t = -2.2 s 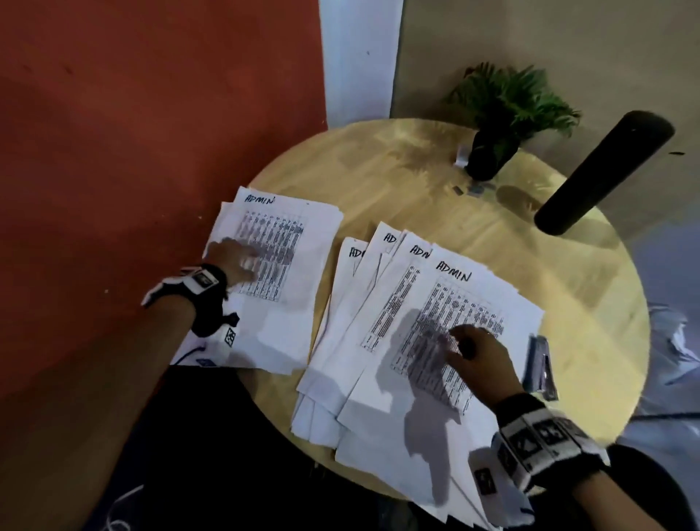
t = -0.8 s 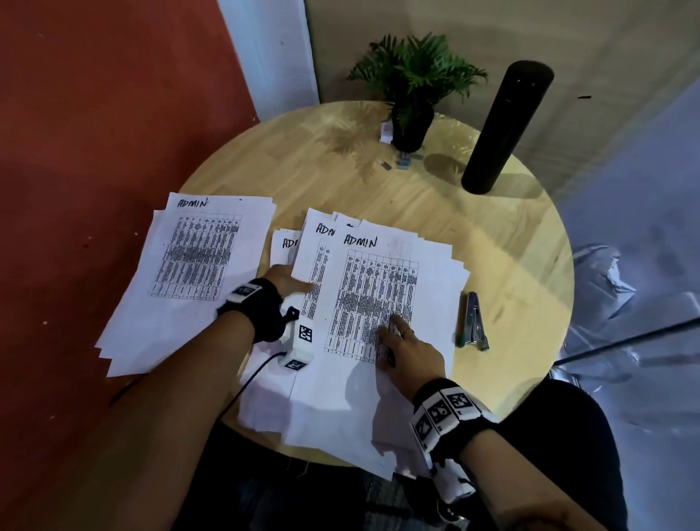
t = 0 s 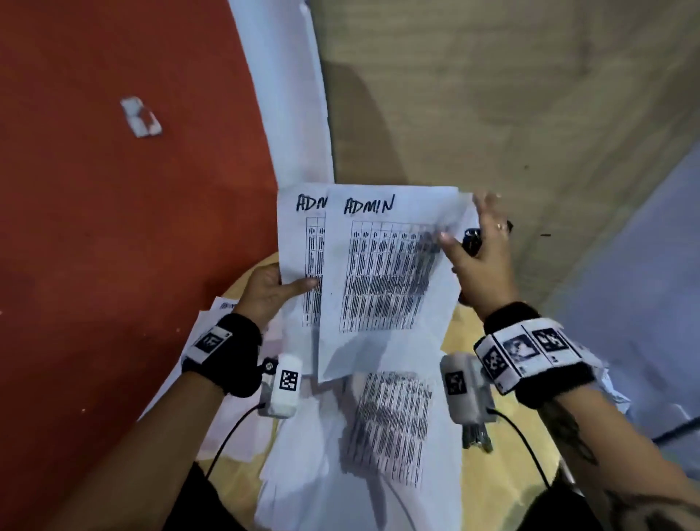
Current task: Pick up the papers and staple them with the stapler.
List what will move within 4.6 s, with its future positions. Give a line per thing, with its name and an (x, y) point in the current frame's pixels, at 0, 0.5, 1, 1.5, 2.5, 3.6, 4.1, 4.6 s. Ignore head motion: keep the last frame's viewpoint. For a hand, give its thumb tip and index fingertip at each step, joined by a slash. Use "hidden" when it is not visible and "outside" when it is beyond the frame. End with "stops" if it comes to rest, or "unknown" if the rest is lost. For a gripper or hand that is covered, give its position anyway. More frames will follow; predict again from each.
black staple remover: (472, 240) (457, 182) (483, 183) (592, 141) (401, 220) (429, 222) (439, 219) (434, 213)
printed ADMIN paper set: (377, 282) (395, 289) (442, 335) (443, 314) (442, 394) (425, 401) (451, 387) (449, 332)
left hand: (319, 285)/(294, 292) (328, 272)/(321, 246) (391, 201)/(364, 154) (385, 220)/(368, 216) (383, 227)/(368, 224) (391, 229)/(393, 213) (396, 218)/(397, 211) (402, 204)/(390, 194)
right hand: (436, 233)/(473, 195) (415, 186)/(430, 185) (433, 187)/(445, 176) (524, 88)/(536, 115) (383, 241)/(384, 188) (386, 239)/(400, 185) (396, 238)/(416, 181) (401, 227)/(422, 182)

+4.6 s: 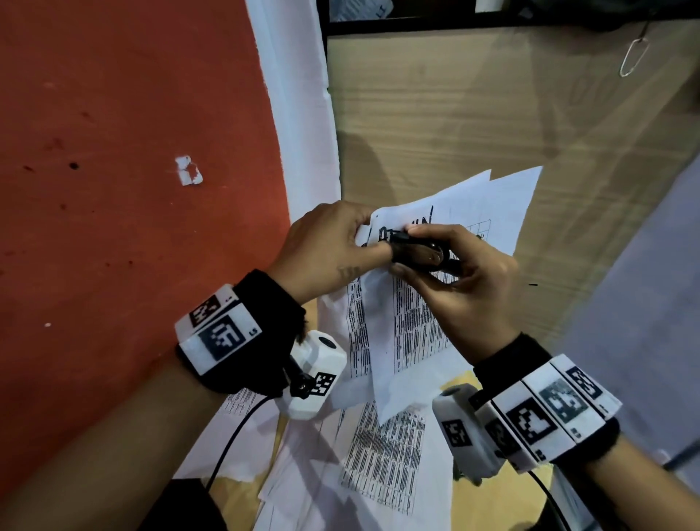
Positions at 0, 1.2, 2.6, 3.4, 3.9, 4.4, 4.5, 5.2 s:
black staple remover: (417, 252) (453, 266) (449, 255) (419, 260) (425, 260) (444, 250) (443, 250) (444, 345)
printed ADMIN paper set: (413, 312) (382, 314) (394, 351) (395, 357) (409, 364) (407, 344) (408, 345) (357, 328)
left hand: (395, 244)/(387, 238) (369, 250)/(356, 246) (399, 255)/(383, 257) (409, 256)/(396, 259) (404, 261)/(401, 263) (412, 245)/(406, 249) (419, 240)/(409, 248) (358, 239)/(349, 243)
right hand: (394, 261)/(409, 231) (439, 294)/(439, 255) (423, 275)/(431, 232) (404, 265)/(408, 237) (404, 263)/(414, 241) (414, 258)/(430, 226) (417, 257)/(434, 231) (420, 359)/(431, 343)

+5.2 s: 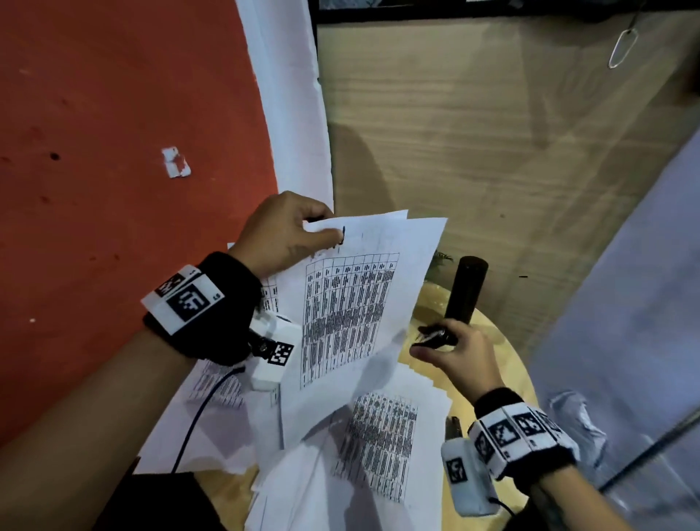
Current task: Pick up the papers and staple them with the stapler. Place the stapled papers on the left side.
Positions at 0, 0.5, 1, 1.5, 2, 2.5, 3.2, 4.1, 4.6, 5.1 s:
black staple remover: (434, 336) (413, 306) (400, 274) (378, 319) (408, 443) (412, 448) (439, 409) (454, 323) (477, 308) (405, 273)
printed ADMIN paper set: (346, 320) (337, 338) (325, 300) (236, 328) (240, 357) (197, 392) stops
printed ADMIN paper set: (374, 454) (374, 454) (374, 454) (374, 454) (374, 454) (374, 454) (382, 426) (380, 344) (396, 339) (382, 352)
left hand: (347, 231)/(339, 235) (327, 260)/(335, 252) (238, 198)/(244, 212) (221, 307)/(209, 291) (216, 360)/(201, 331) (345, 384)/(330, 384) (356, 379)/(354, 371) (329, 306)/(301, 280) (357, 283)/(354, 256) (371, 269)/(363, 247)
right hand: (411, 350)/(422, 335) (418, 320)/(396, 294) (418, 293)/(396, 267) (365, 318)/(373, 314) (386, 440)/(399, 445) (401, 439)/(408, 440) (425, 410)/(428, 404) (465, 344)/(446, 310) (491, 334)/(468, 296) (380, 291)/(392, 252)

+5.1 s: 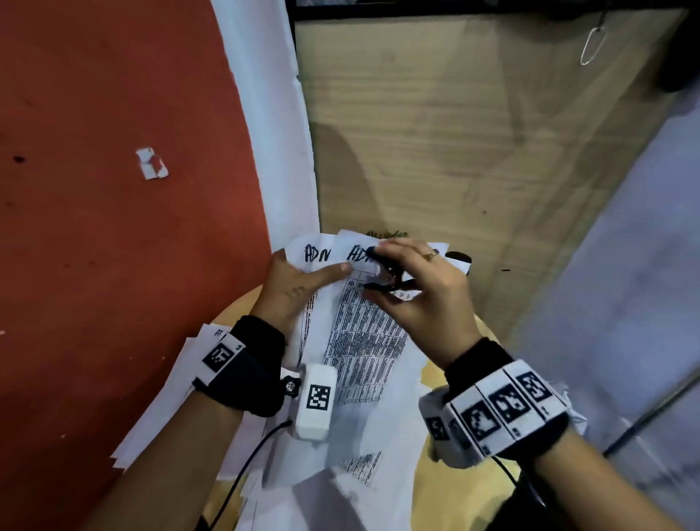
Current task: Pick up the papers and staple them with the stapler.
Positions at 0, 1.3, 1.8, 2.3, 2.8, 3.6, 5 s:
black staple remover: (387, 270) (378, 266) (380, 266) (391, 264) (408, 308) (412, 272) (410, 272)
printed ADMIN paper set: (366, 350) (374, 370) (380, 369) (386, 369) (366, 323) (353, 326) (356, 336)
left hand: (354, 267)/(345, 246) (360, 262)/(358, 240) (358, 264)/(360, 245) (366, 258)/(361, 246) (336, 241)/(327, 234) (362, 257)/(355, 238) (346, 264)/(338, 261)
right hand: (363, 289)/(374, 250) (362, 276)/(368, 247) (364, 275)/(369, 252) (368, 271)/(378, 245) (388, 324)/(397, 291) (388, 308)/(388, 264) (379, 301)/(391, 263)

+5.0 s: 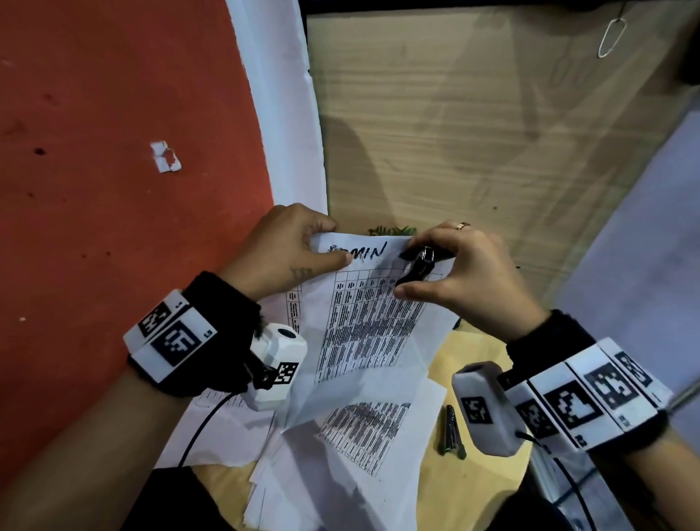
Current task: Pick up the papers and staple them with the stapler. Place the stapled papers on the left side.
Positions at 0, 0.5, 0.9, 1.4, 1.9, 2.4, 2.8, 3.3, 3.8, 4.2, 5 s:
black staple remover: (420, 264) (382, 259) (379, 267) (384, 269) (396, 258) (412, 246) (410, 282) (443, 253) (401, 325) (382, 316) (399, 422)
printed ADMIN paper set: (366, 326) (362, 355) (372, 363) (366, 350) (372, 347) (386, 342) (367, 335) (344, 314) (297, 328) (287, 309) (230, 378)
left hand: (357, 256)/(349, 252) (367, 253)/(357, 257) (371, 253)/(358, 261) (378, 265)/(362, 268) (367, 257)/(374, 257) (371, 249)/(372, 245) (357, 252)/(360, 249) (332, 240)/(345, 236) (264, 228)/(282, 210) (227, 269)/(272, 292) (209, 370)/(190, 357)
right hand: (389, 292)/(401, 255) (365, 277)/(370, 236) (366, 277)/(367, 244) (367, 273)/(371, 253) (368, 271)/(378, 232) (382, 257)/(397, 221) (385, 301)/(396, 266) (412, 280)/(423, 250) (408, 349)/(377, 321) (380, 324)/(366, 316) (385, 424)/(389, 425)

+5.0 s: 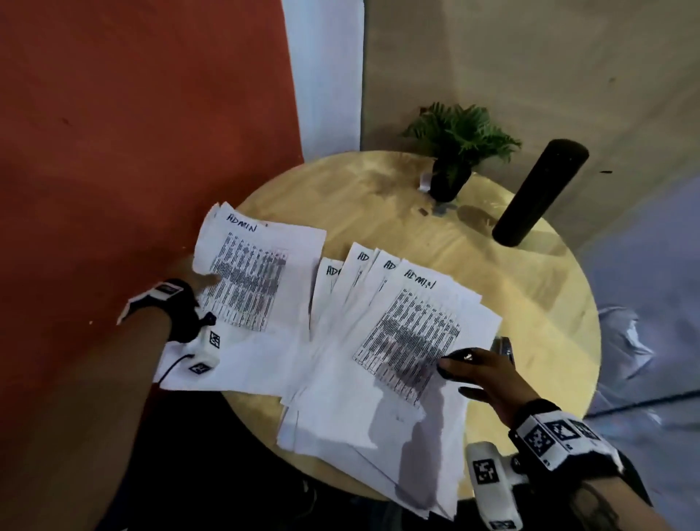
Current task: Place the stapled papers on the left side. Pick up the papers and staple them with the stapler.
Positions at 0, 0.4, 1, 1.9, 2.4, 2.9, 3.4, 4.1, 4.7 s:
black staple remover: (456, 361) (456, 378) (447, 377) (526, 277) (622, 256) outside (570, 139) (588, 145) (632, 139)
printed ADMIN paper set: (399, 361) (399, 361) (401, 354) (401, 297) (432, 251) (450, 238) (443, 242) (460, 281) (469, 285)
left hand: (224, 279)/(200, 262) (214, 261)/(196, 239) (398, 315)/(367, 302) (368, 298)/(372, 287) (423, 182)/(387, 149) (452, 136)/(452, 92) (520, 103)/(455, 166) (549, 99)/(543, 136) (520, 115)/(507, 81)
right hand: (439, 363)/(442, 362) (440, 376)/(446, 382) (426, 374)/(442, 378) (538, 292)/(506, 262) (656, 288)/(590, 226) outside (523, 179)/(561, 78) (556, 158)/(584, 76) (575, 182)/(611, 61)

